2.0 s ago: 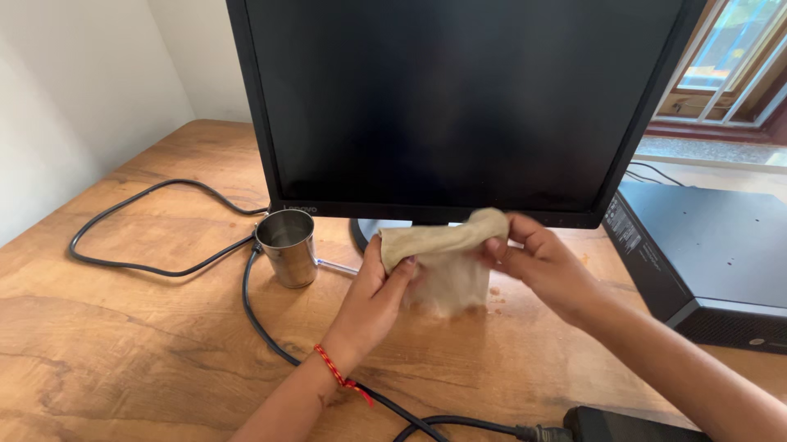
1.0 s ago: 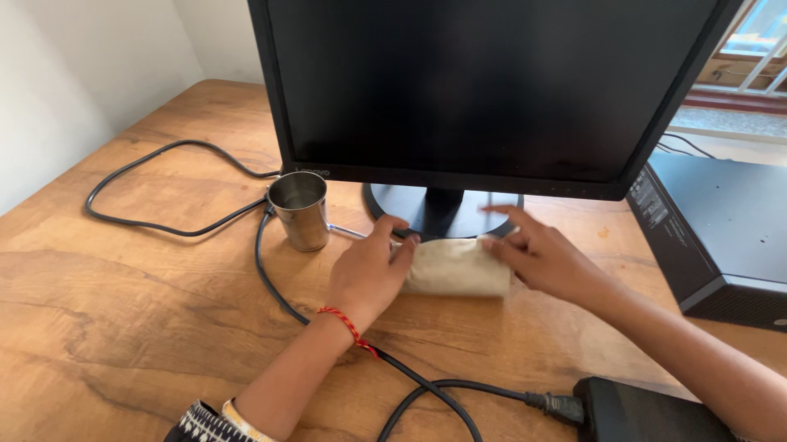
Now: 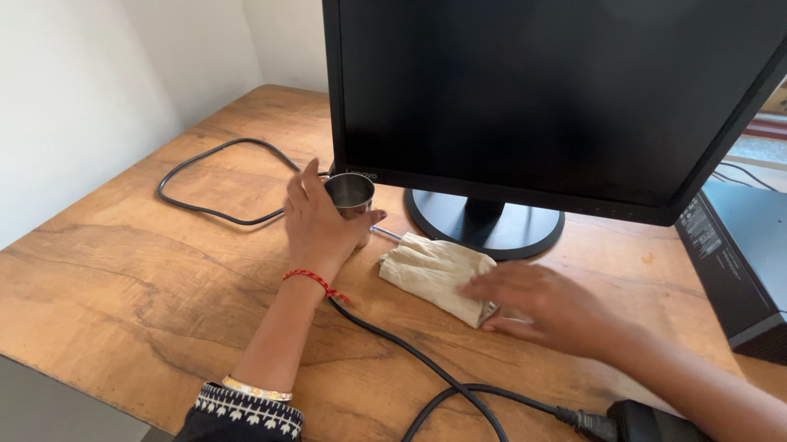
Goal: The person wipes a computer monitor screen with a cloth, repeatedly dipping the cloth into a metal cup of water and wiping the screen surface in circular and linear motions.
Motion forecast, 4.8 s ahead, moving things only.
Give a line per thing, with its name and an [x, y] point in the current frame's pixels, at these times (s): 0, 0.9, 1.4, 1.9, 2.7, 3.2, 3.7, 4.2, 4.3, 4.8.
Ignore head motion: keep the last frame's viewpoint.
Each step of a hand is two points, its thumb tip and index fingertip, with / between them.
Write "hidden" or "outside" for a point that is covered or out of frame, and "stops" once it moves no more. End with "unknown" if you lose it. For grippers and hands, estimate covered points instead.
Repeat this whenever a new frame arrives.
beige cloth: [437, 277] [473, 283] stops
steel cup: [350, 209] [411, 223] [408, 224] [404, 222] [426, 241] [438, 242] [456, 254] [450, 248] [450, 247] [459, 253]
left hand: [385, 215]/[311, 157] [442, 261]/[406, 200] [435, 243]/[393, 195] [433, 246]/[395, 195] [452, 259]/[415, 215] [461, 267]/[427, 210] [482, 291]/[454, 228] [474, 276]/[441, 221] [475, 278]/[444, 221] [479, 286]/[454, 225]
right hand: [480, 328]/[460, 294] [385, 261]/[429, 255] [452, 135]/[465, 116] [392, 249]/[425, 252] [631, 171]/[652, 128] [473, 291]/[471, 240] [466, 308]/[465, 283] [513, 228]/[507, 179] [490, 248]/[479, 215] [511, 233]/[519, 222]

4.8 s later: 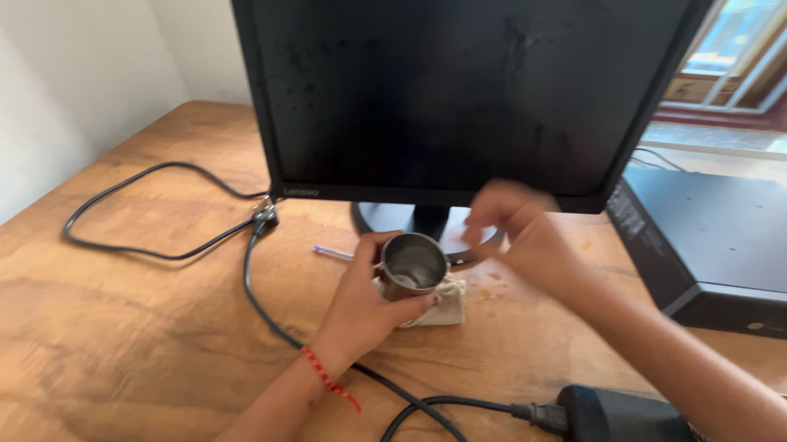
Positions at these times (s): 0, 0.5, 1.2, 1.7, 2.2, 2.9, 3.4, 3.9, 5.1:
beige cloth: [440, 304] [440, 304] [440, 304] [440, 304] [440, 304] [440, 304] [440, 304] [440, 304] [353, 90]
steel cup: [411, 270] [407, 272] [403, 267] [345, 229] [323, 232] [353, 245] [350, 243] [284, 236] [158, 230]
left hand: [435, 302]/[403, 241] [429, 299]/[397, 241] [432, 310]/[404, 237] [375, 247]/[331, 200] [355, 243]/[309, 207] [384, 264]/[339, 215] [380, 262]/[337, 214] [321, 244]/[260, 218] [200, 216]/[123, 218]
right hand: [460, 245]/[466, 233] [591, 145]/[627, 114] [390, 320]/[415, 302] [456, 70]/[464, 21] [389, 116]/[377, 60] [330, 214]/[355, 194] [366, 137]/[367, 79] [386, 289]/[369, 256] [372, 87]/[390, 33]

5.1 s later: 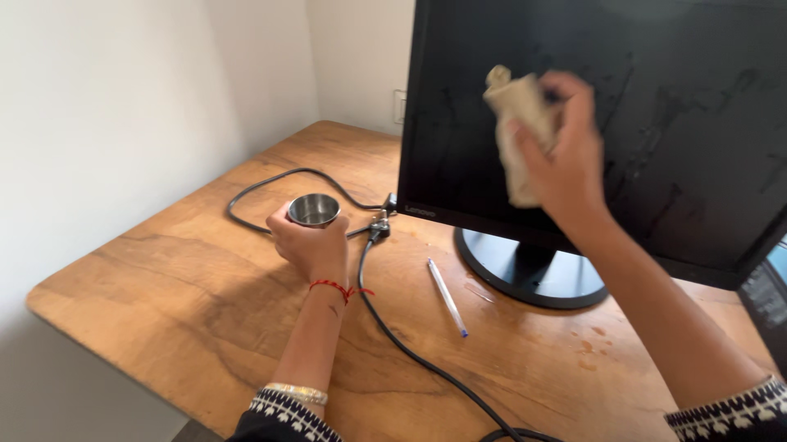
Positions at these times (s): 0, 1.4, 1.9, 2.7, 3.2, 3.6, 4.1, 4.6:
beige cloth: [521, 133] [493, 98] [407, 106] [436, 91] [449, 201] [492, 211] [556, 213] [635, 109]
steel cup: [315, 219] [245, 247] stops
left hand: [343, 214]/[290, 204] [403, 173]/[404, 190] [396, 178]/[404, 197] [397, 180]/[400, 198] [390, 177]/[397, 186] [411, 179]/[402, 197] [409, 181]/[406, 192] [413, 182]/[407, 190]
right hand: [521, 131]/[550, 88] [486, 153]/[489, 110] [428, 143]/[410, 113] [417, 113]/[399, 77] [412, 217]/[402, 197] [465, 239]/[444, 213] [530, 235]/[506, 216] [641, 153]/[629, 116]

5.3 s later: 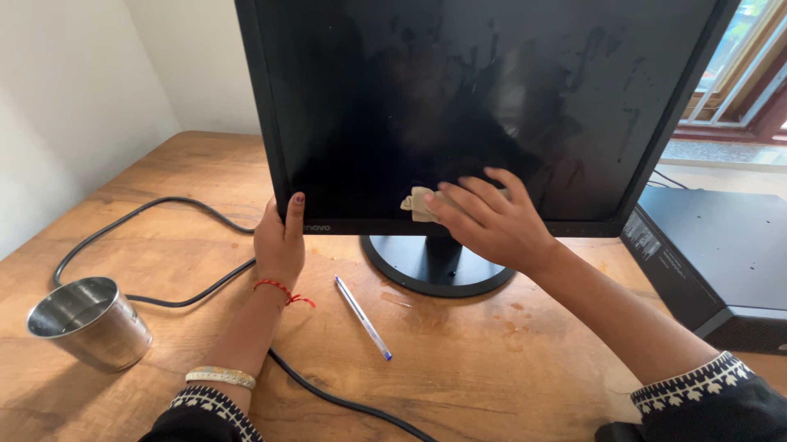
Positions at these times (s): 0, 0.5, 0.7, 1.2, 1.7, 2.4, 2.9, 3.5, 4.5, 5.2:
beige cloth: [427, 204] [428, 201] [445, 197] [441, 220] [422, 218] [410, 201] [411, 213] [455, 142] [346, 4] outside
left hand: [300, 194]/[299, 204] [299, 194]/[296, 197] [300, 195]/[299, 203] [308, 187]/[264, 175] [399, 195]/[399, 195] [407, 194]/[406, 175] [383, 198]/[395, 195] [336, 155]/[351, 136] [238, 56]/[265, 128] [257, 59]/[273, 119]
right hand: [442, 216]/[429, 196] [438, 213]/[442, 163] [433, 182]/[435, 179] [426, 168]/[421, 165] [436, 166]/[418, 178] [419, 190]/[411, 182] [447, 197]/[425, 165] [456, 135]/[459, 100] [345, 36]/outside outside

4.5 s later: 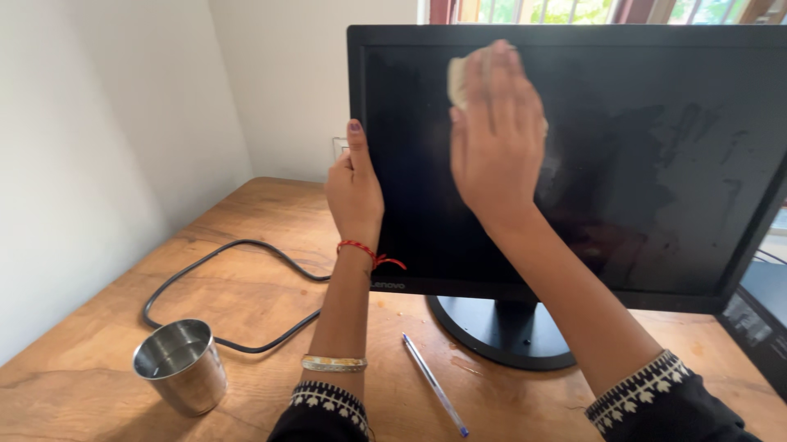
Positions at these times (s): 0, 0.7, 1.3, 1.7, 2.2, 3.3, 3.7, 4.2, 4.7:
beige cloth: [465, 83] [468, 56] [470, 31] [676, 40] outside [764, 170] [698, 88] [470, 143] [482, 219]
left hand: [354, 124]/[363, 185] [369, 126]/[369, 176] [377, 131]/[369, 184] [376, 133]/[366, 180] [377, 139]/[366, 193] [366, 183]/[368, 211] stops
right hand: [458, 110]/[480, 58] [340, 52]/outside [466, 58]/[478, 9] [673, 66]/[687, 25] outside [740, 195]/[758, 162] [677, 112]/[698, 72] [481, 172]/[460, 140] [509, 231]/[478, 217]

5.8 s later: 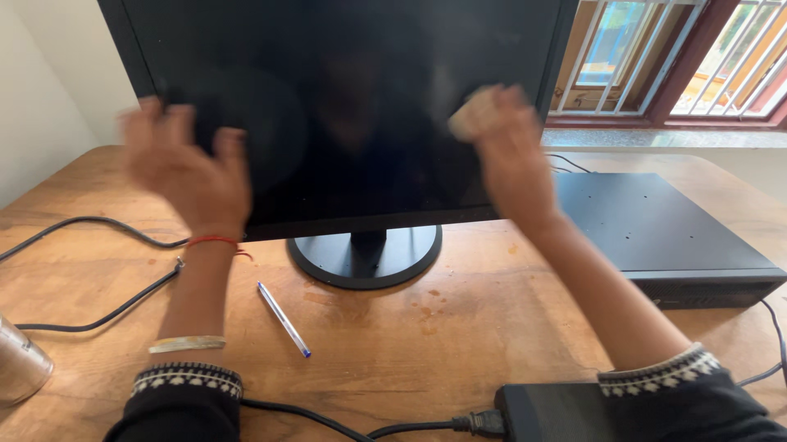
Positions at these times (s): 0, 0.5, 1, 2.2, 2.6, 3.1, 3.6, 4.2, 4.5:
beige cloth: [475, 114] [543, 116] [530, 173] [441, 221] [489, 132] [476, 185] [444, 203] [465, 150] [466, 167]
left hand: [230, 128]/[186, 106] [397, 227]/[424, 198] [387, 220]/[420, 196] [386, 222]/[416, 197] [382, 225]/[412, 197] [382, 225]/[413, 199] [382, 225]/[412, 197] stops
right hand: [486, 138]/[473, 105] [531, 141]/[553, 101] [517, 190]/[527, 168] [432, 245]/[433, 217] [496, 162]/[479, 140] [479, 209]/[465, 184] [450, 229]/[432, 206] [473, 183]/[458, 150] [463, 204]/[450, 166]

